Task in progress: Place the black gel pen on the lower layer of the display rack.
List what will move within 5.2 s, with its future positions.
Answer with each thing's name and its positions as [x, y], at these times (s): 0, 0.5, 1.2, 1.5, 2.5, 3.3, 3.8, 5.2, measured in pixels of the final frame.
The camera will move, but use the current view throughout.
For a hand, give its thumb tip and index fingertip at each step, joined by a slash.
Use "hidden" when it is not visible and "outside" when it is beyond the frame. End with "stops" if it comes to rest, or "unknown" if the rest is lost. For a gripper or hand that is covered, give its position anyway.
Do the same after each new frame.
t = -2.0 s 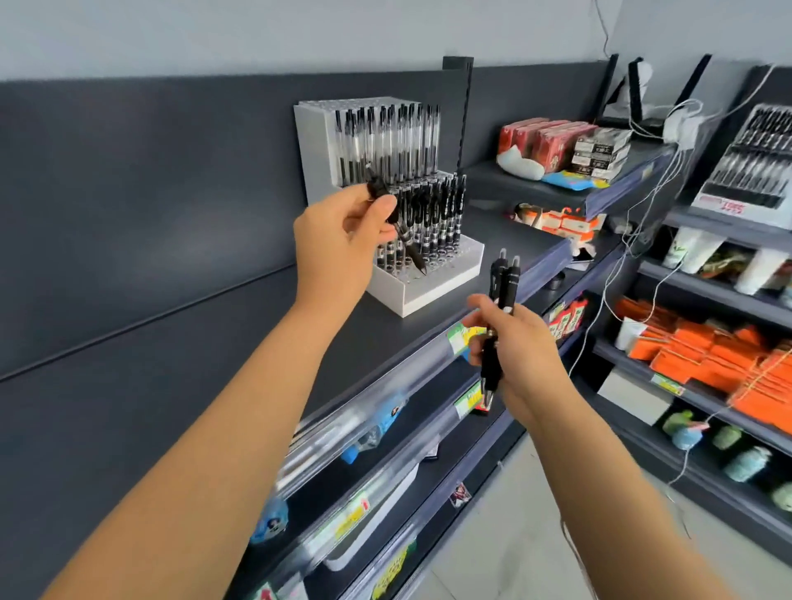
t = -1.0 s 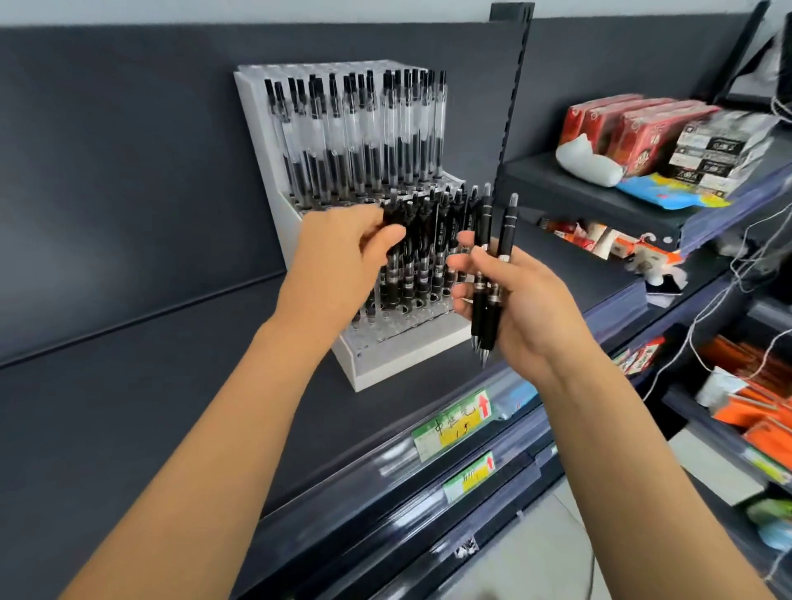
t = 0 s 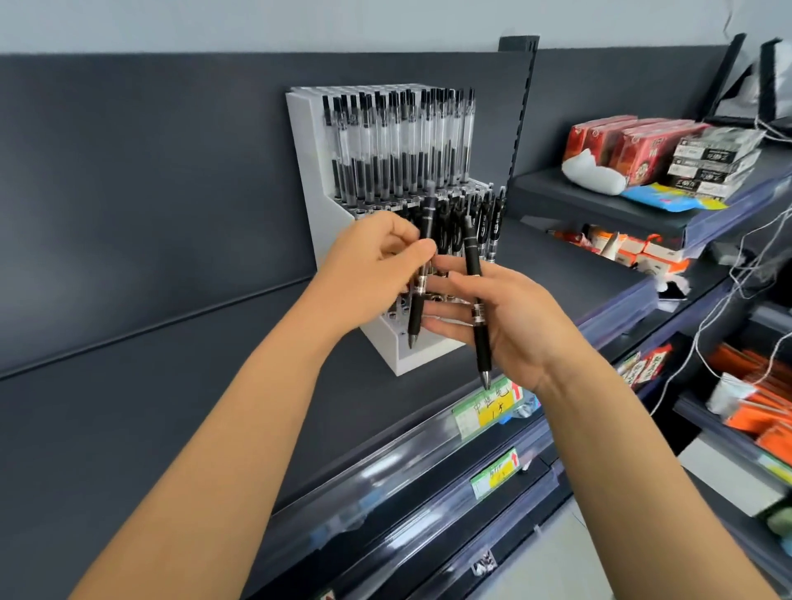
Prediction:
black gel pen: [421, 266] [399, 241] hidden hidden hidden hidden hidden hidden
black gel pen: [476, 303] [503, 292] [469, 293] [416, 230] hidden hidden hidden hidden
black gel pen: hidden hidden hidden hidden hidden hidden outside [395, 446]
black gel pen: hidden hidden hidden hidden hidden hidden outside [413, 447]
left hand: [430, 236]/[423, 240] [421, 215]/[395, 226] [460, 280]/[437, 290] [424, 259]/[415, 253] [237, 410]/[181, 398] outside outside [235, 314]/[235, 309]
right hand: [443, 275]/[423, 262] [509, 260]/[475, 256] [460, 265]/[473, 261] [439, 224]/[437, 216] [298, 366]/[309, 309] outside outside [367, 401]/[356, 386]

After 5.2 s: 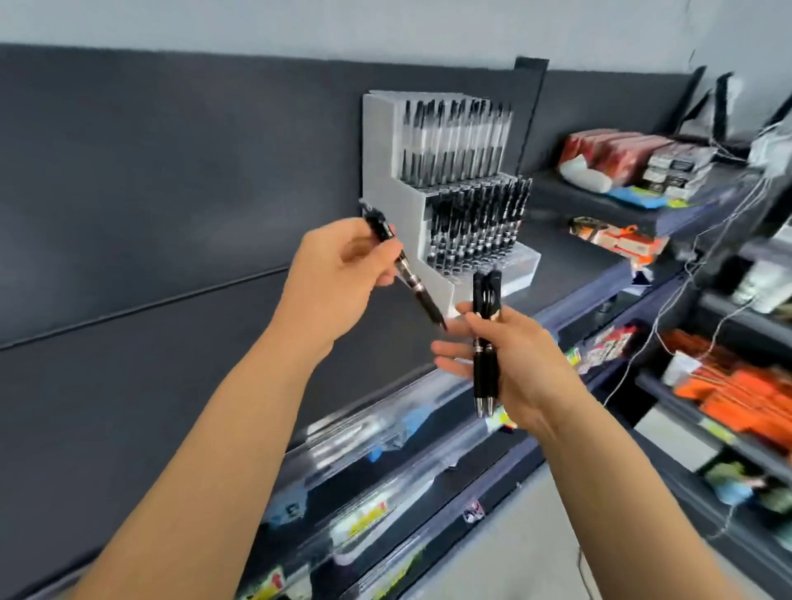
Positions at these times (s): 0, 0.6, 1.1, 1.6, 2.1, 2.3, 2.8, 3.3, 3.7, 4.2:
black gel pen: [403, 266] [440, 216] [440, 232] [456, 232] hidden hidden hidden hidden hidden hidden
black gel pen: [479, 344] [509, 294] [506, 285] [522, 285] [531, 263] [550, 240] [538, 195] [531, 219] [536, 219] hidden
black gel pen: [493, 344] [521, 293] [517, 284] [533, 282] [543, 263] [564, 238] [582, 234] [574, 242] [570, 235] [548, 213]
left hand: [391, 247]/[399, 241] [435, 196]/[439, 193] [441, 222]/[430, 240] [456, 208]/[432, 225] [534, 227]/[508, 241] [562, 227]/[545, 233] [540, 192]/[531, 201] [524, 218]/[521, 229] [523, 224]/[524, 238] [555, 219]/[559, 207]
right hand: [462, 313]/[448, 308] [500, 260]/[484, 267] [498, 250]/[483, 258] [515, 251]/[498, 258] [531, 238]/[507, 237] [554, 215]/[528, 214] [570, 214]/[556, 214] [566, 220]/[549, 222] [563, 219]/[552, 214] [569, 205]/[556, 191]

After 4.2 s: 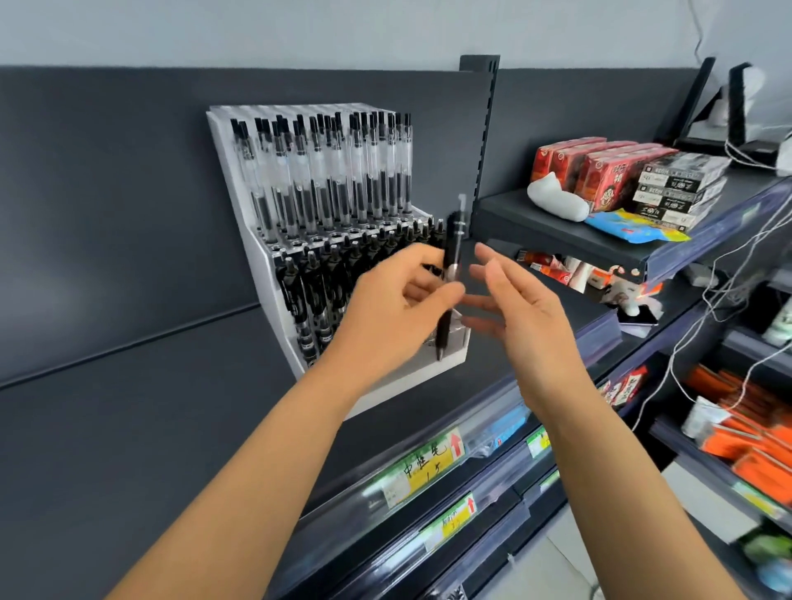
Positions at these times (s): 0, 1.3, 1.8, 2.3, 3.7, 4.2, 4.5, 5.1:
black gel pen: hidden hidden hidden hidden outside [232, 564] [374, 324] [412, 276]
black gel pen: hidden hidden hidden hidden outside [327, 570] [452, 413] [493, 333]
black gel pen: hidden hidden hidden hidden outside [346, 580] [467, 430] [501, 348]
black gel pen: hidden hidden hidden hidden outside outside [485, 456] [515, 364]
left hand: [463, 286]/[465, 270] [385, 433]/[349, 397] outside unknown
right hand: [487, 263]/[471, 240] [444, 396]/[471, 325] outside unknown

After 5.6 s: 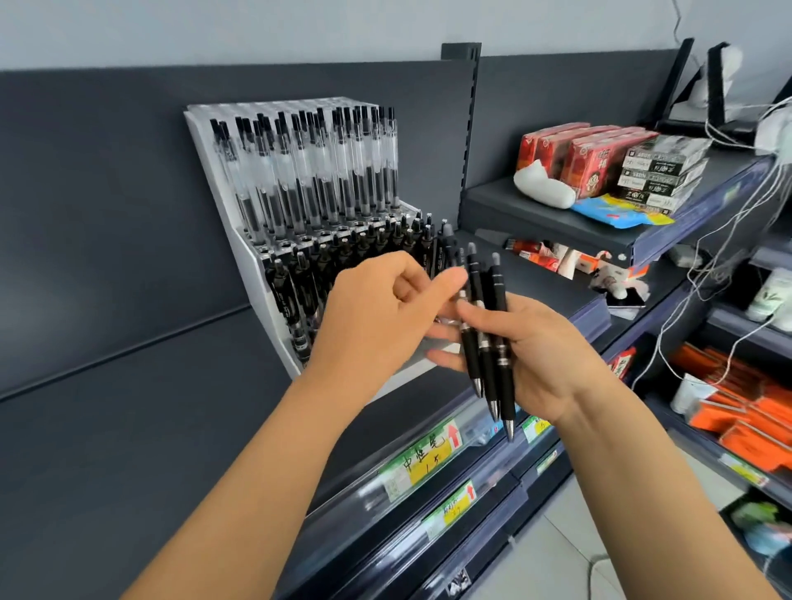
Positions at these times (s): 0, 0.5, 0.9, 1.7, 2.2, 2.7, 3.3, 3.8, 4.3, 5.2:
black gel pen: [465, 322] [372, 252] [384, 282] [392, 291] hidden hidden hidden hidden hidden hidden
black gel pen: [483, 332] [500, 339] [484, 357] [459, 349] [416, 344] [356, 278] [368, 303] [375, 298] hidden hidden
black gel pen: [502, 346] [514, 352] [499, 374] [474, 370] [432, 363] [448, 340] [439, 362] [435, 363] [419, 363] [348, 304]
left hand: [461, 265]/[430, 297] [373, 235]/[368, 254] [392, 257]/[363, 289] [398, 282]/[367, 315] [431, 326]/[423, 322] [358, 270]/[352, 250] [350, 302]/[351, 331] [378, 296]/[362, 323] [419, 346]/[421, 339] [380, 301]/[340, 323]
right hand: [451, 307]/[431, 297] [479, 306]/[465, 290] [466, 321]/[449, 310] [451, 307]/[433, 300] [421, 282]/[379, 284] [480, 276]/[430, 281] [446, 294]/[412, 312] [440, 296]/[407, 308] [418, 292]/[386, 307] [377, 386]/[400, 307]

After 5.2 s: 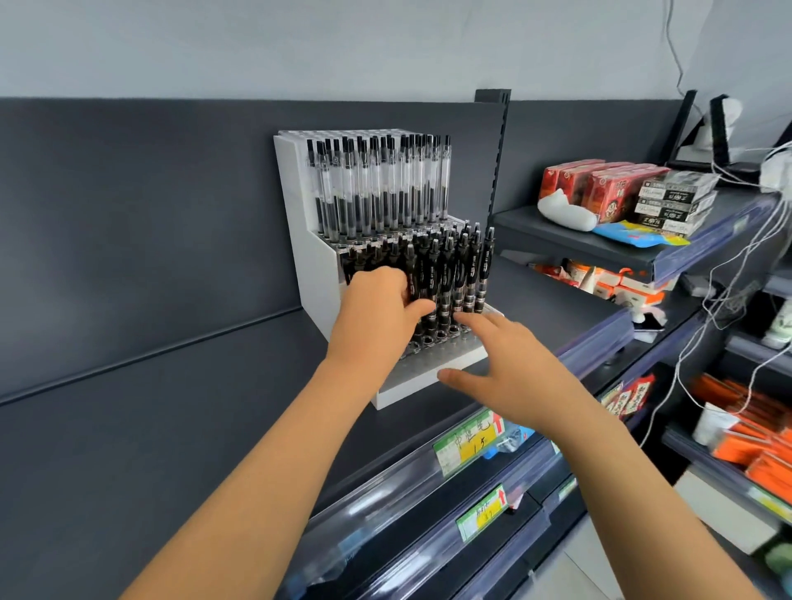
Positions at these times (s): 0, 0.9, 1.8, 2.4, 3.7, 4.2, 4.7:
black gel pen: hidden hidden hidden outside [285, 294] [407, 292] [412, 301]
black gel pen: hidden hidden hidden outside [453, 427] [505, 342] [472, 339]
black gel pen: hidden hidden outside outside [473, 462] [519, 368] [492, 386]
left hand: [437, 293]/[402, 310] [439, 321]/[414, 333] outside outside [315, 268]/[329, 303] [410, 287]/[386, 325] [418, 292]/[391, 317]
right hand: [434, 366]/[451, 301] [492, 409]/[492, 330] outside outside [430, 352]/[421, 358] [492, 320]/[477, 323] [464, 321]/[453, 318]

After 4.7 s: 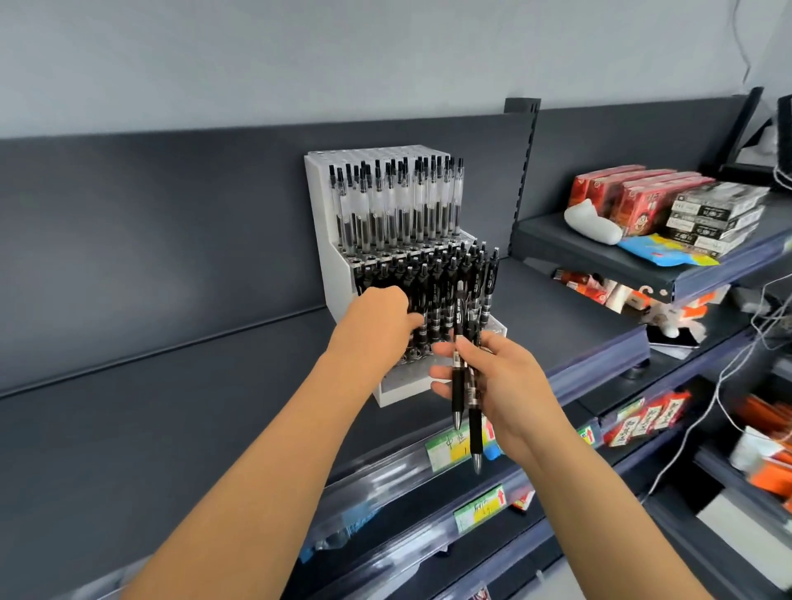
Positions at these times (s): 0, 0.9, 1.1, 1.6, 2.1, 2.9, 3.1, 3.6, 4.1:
black gel pen: [458, 356] [375, 306] [382, 317] hidden hidden hidden hidden hidden hidden
black gel pen: [474, 398] [474, 369] [474, 372] [440, 365] [352, 287] [377, 325] hidden hidden hidden
white tiered pen display rack: [401, 268] [401, 268] [401, 268] [401, 268] [401, 268] [401, 268] [412, 266] [397, 265] [333, 277]
left hand: [420, 306]/[392, 329] [391, 277]/[375, 307] [397, 301]/[370, 328] [402, 312]/[372, 343] [370, 302]/[366, 303] [380, 330]/[363, 349] [386, 337]/[367, 348] [374, 358]/[371, 377] [352, 378]/[345, 369]
right hand: [457, 337]/[452, 331] [476, 316]/[456, 302] [468, 340]/[458, 311] [430, 338]/[441, 325] [429, 322]/[434, 312] [434, 374]/[454, 328] [453, 364]/[499, 320] [469, 334]/[497, 318] [479, 371]/[481, 343]

